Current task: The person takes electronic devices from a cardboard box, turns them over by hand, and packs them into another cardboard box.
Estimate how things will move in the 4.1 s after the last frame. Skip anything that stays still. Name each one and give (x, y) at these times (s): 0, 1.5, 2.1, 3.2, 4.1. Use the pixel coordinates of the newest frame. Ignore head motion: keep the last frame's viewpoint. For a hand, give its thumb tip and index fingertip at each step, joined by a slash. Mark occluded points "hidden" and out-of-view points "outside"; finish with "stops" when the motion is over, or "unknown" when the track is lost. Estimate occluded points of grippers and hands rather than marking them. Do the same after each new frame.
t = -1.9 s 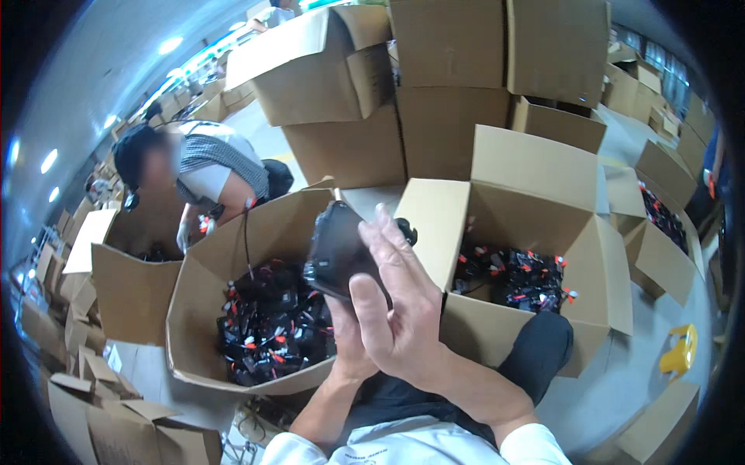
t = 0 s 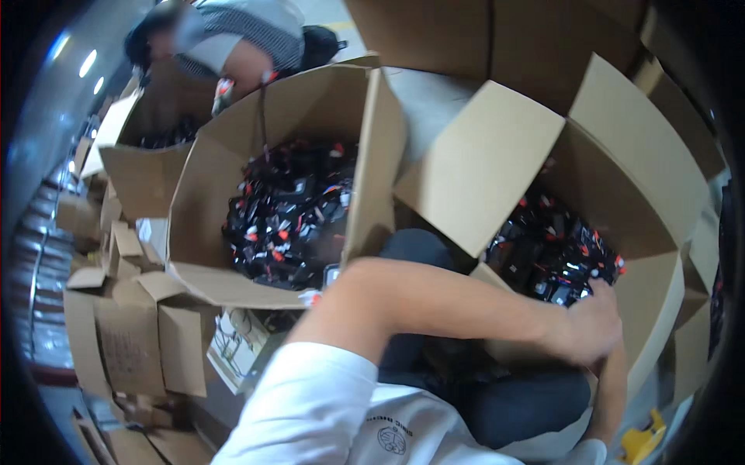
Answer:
black electronic device with cable: hidden (169, 209) (213, 218) (367, 236) outside
black electronic device with cable: hidden (146, 191) (353, 163) (263, 291) hidden
left hand: (590, 336)/(599, 313) (157, 185)/(159, 161) (177, 190)/(187, 185) (267, 300)/(285, 242) outside/(349, 417)
right hand: (580, 261)/(579, 251) (381, 291)/(417, 222) (457, 188)/(446, 169) (288, 360)/(318, 312) outside/(674, 402)

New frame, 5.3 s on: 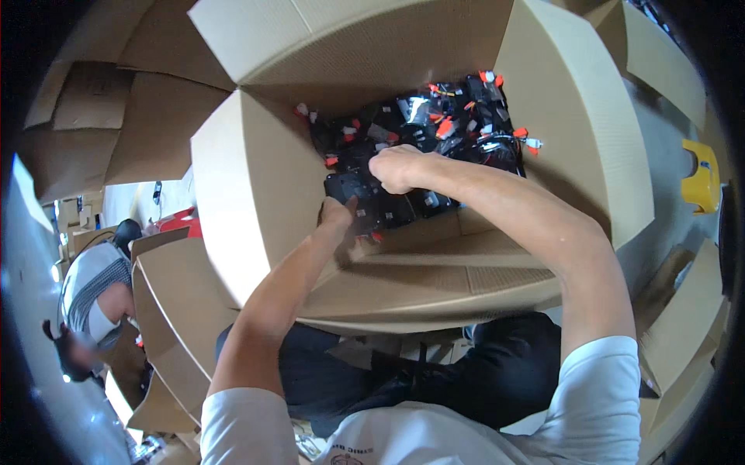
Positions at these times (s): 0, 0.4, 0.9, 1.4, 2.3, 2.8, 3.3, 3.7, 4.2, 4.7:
black electronic device with cable: (354, 198) (373, 206) (406, 202) (394, 198) stops
black electronic device with cable: hidden hidden hidden hidden hidden (208, 312) (208, 321) (151, 402) (164, 397) (173, 398)
black electronic device with cable: hidden hidden hidden hidden hidden hidden hidden hidden (217, 334) (136, 416)
left hand: (357, 201)/(340, 200) (383, 235)/(369, 196) (384, 220)/(377, 194) (86, 381)/(105, 410) (123, 420)/(116, 419) (211, 326)/(192, 306) (216, 336)/(194, 319) (130, 397)/(127, 387) (209, 337)/(205, 330) (147, 427)/(136, 426)
right hand: (394, 182)/(391, 180) (417, 193)/(411, 193) (474, 240)/(471, 234) (469, 233)/(469, 217) (420, 302)/(434, 302) (475, 273)/(489, 281) (476, 262)/(489, 266) (198, 398)/(189, 357) (165, 432)/(155, 391) (172, 414)/(167, 390)

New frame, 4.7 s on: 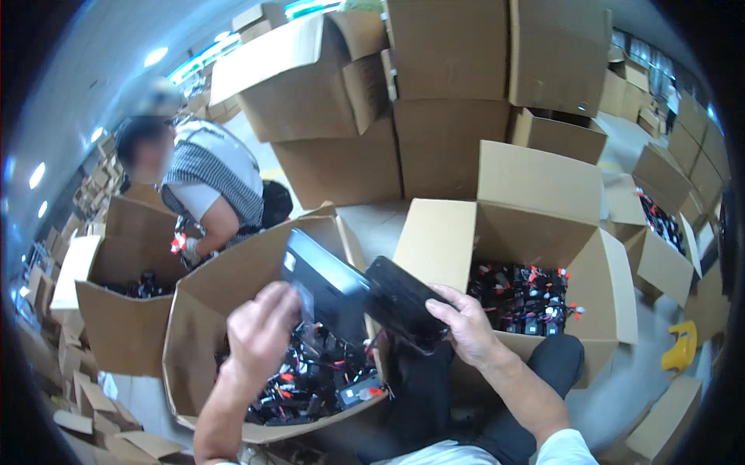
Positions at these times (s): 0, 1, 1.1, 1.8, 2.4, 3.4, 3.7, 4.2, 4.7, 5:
black electronic device with cable: (407, 303) (636, 239) (630, 241) (480, 323) (486, 319) hidden hidden hidden hidden hidden
black electronic device with cable: (327, 285) (608, 280) (608, 289) (480, 327) (486, 323) hidden hidden hidden hidden hidden
pair of black electronic devices with cables: hidden hidden hidden hidden hidden hidden hidden hidden (335, 320) (344, 303)
left hand: (291, 311)/(293, 294) (605, 258)/(617, 221) (604, 262)/(622, 238) (456, 281)/(467, 262) (457, 280)/(467, 260) (437, 258)/(434, 252) (330, 314)/(323, 319) (303, 397)/(295, 398) (343, 336)/(319, 307) (346, 336)/(332, 314)
right hand: (431, 304)/(419, 291) (645, 213)/(618, 202) (640, 214)/(614, 206) (489, 332)/(486, 314) (496, 321)/(497, 308) (496, 336)/(498, 328) (551, 326)/(553, 320) (569, 324)/(571, 331) stops

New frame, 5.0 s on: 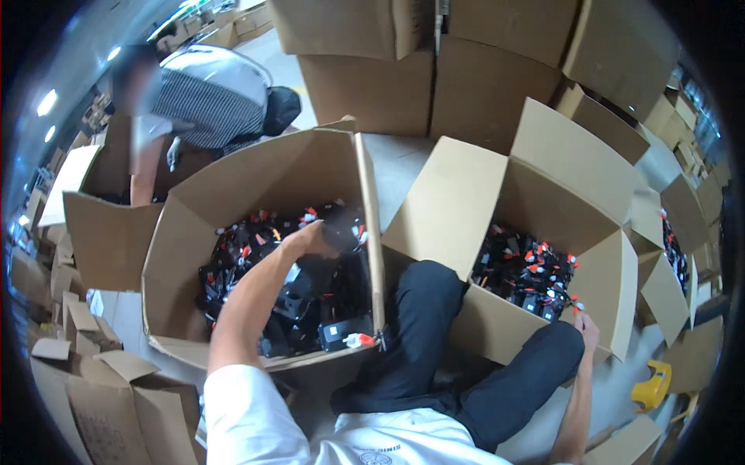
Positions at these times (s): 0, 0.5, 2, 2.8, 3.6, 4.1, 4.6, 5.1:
pair of black electronic devices with cables: (340, 230) (407, 281) (530, 290) (514, 303) (505, 311) hidden hidden hidden
left hand: (335, 269)/(324, 242) (322, 258)/(307, 211) (510, 264)/(513, 259) (506, 251)/(508, 243) (506, 247)/(508, 241) (283, 270)/(278, 241) (274, 271)/(264, 233) (307, 255)/(297, 219)
right hand: (578, 317)/(576, 319) (466, 320)/(479, 257) (538, 301)/(536, 291) (523, 316)/(523, 310) (511, 314)/(514, 310) (531, 295)/(538, 293) (482, 274)/(481, 256) (340, 279)/(337, 260)

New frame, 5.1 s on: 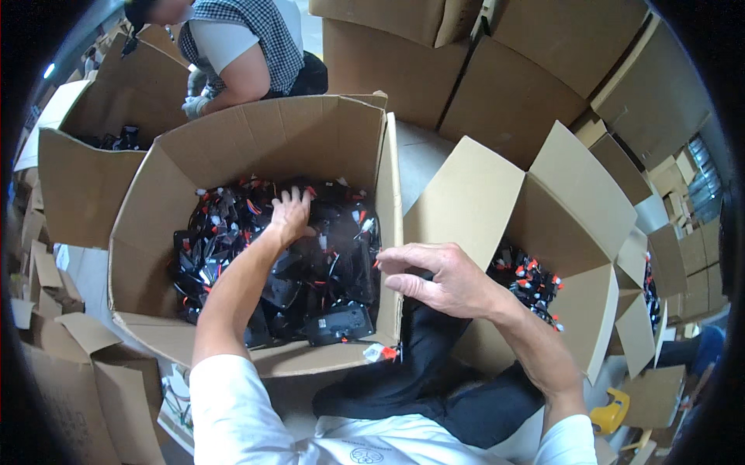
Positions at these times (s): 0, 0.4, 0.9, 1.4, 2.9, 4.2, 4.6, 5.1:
black electronic device with cable: (294, 198) (302, 186) (362, 166) (449, 145) hidden (579, 347) (552, 343) (547, 343)
black electronic device with cable: hidden hidden (247, 273) (268, 256) (708, 310) (545, 348) hidden hidden
left hand: (301, 235)/(297, 193) (280, 204)/(277, 191) (272, 227)/(283, 204) (280, 236)/(288, 219) (670, 245)/(641, 234) (544, 337)/(535, 335) (522, 346)/(514, 331) (526, 348)/(517, 331)
right hand: (386, 285)/(377, 258) (379, 261)/(375, 235) (361, 195)/(370, 177) (460, 152)/(452, 151) (684, 319)/(671, 261) (593, 328)/(599, 328) stops

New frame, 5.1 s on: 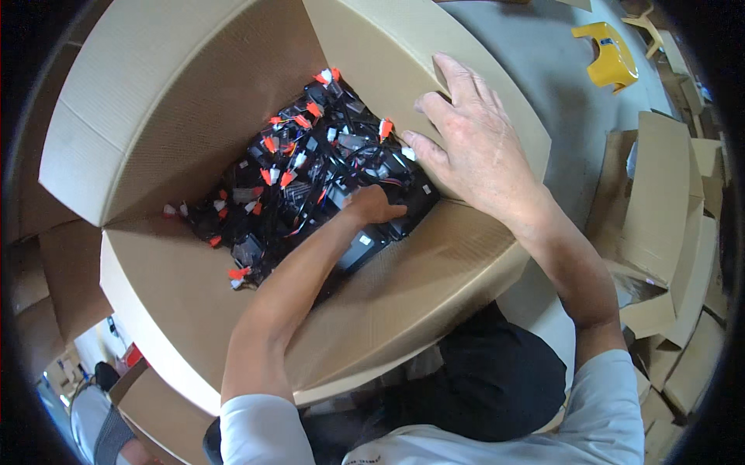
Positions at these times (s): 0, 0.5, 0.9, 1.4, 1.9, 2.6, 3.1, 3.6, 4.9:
left hand: (406, 212)/(377, 199) (397, 215)/(385, 209) (409, 214)/(395, 209) (394, 210)/(380, 205) (394, 221)/(392, 194) (401, 221)/(390, 200) (234, 196)/(203, 190) outside/(119, 430) outside/(182, 457)
right hand: (414, 133)/(431, 107) (422, 135)/(434, 107) (424, 134)/(434, 106) (416, 132)/(424, 105) (420, 131)/(430, 106) (425, 128)/(434, 104) (424, 136)/(438, 111) (410, 165)/(411, 142) outside

